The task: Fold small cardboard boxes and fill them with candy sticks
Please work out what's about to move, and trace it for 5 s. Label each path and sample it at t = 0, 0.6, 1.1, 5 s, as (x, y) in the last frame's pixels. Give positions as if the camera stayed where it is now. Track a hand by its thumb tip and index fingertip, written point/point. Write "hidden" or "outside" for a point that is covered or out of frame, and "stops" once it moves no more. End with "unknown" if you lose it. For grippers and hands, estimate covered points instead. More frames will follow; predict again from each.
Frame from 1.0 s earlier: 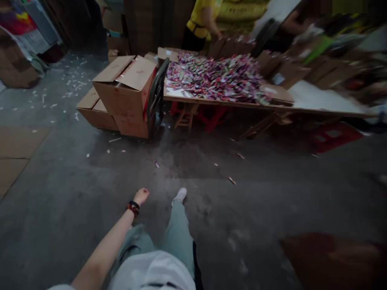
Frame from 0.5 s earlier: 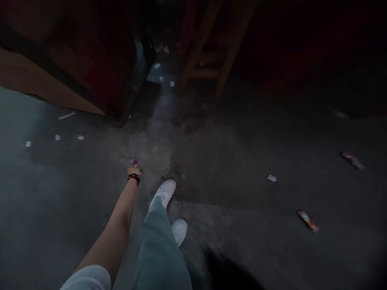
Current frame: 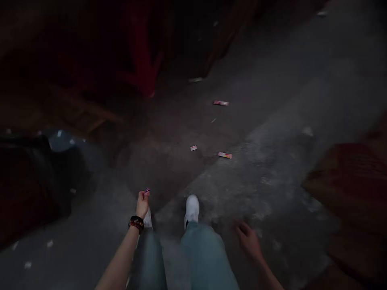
purple candy stick packet: (147, 192) (218, 137) (268, 99) hidden
pink candy stick packet: (221, 103) (234, 98) (252, 115) hidden
pink and orange candy stick packet: (225, 155) (226, 155) (263, 120) hidden
left hand: (158, 186)/(156, 185) (235, 98)/(234, 94) (260, 106)/(255, 108) outside
right hand: (232, 219)/(230, 218) (238, 153)/(233, 150) (266, 113)/(256, 118) unknown

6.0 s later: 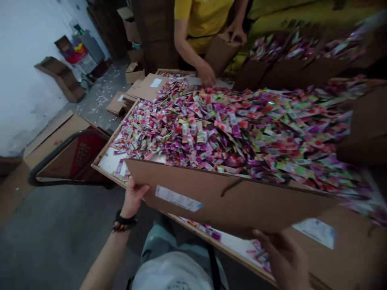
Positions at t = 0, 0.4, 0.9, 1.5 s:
small cardboard box with white label: (227, 200) (141, 192) (137, 183) (142, 183)
left hand: (149, 187)/(147, 177) (109, 182)/(118, 175) (118, 173)/(124, 165) (132, 163)/(131, 155)
right hand: (239, 226)/(249, 222) (172, 198)/(184, 200) (154, 198)/(170, 184) (138, 191)/(149, 167)

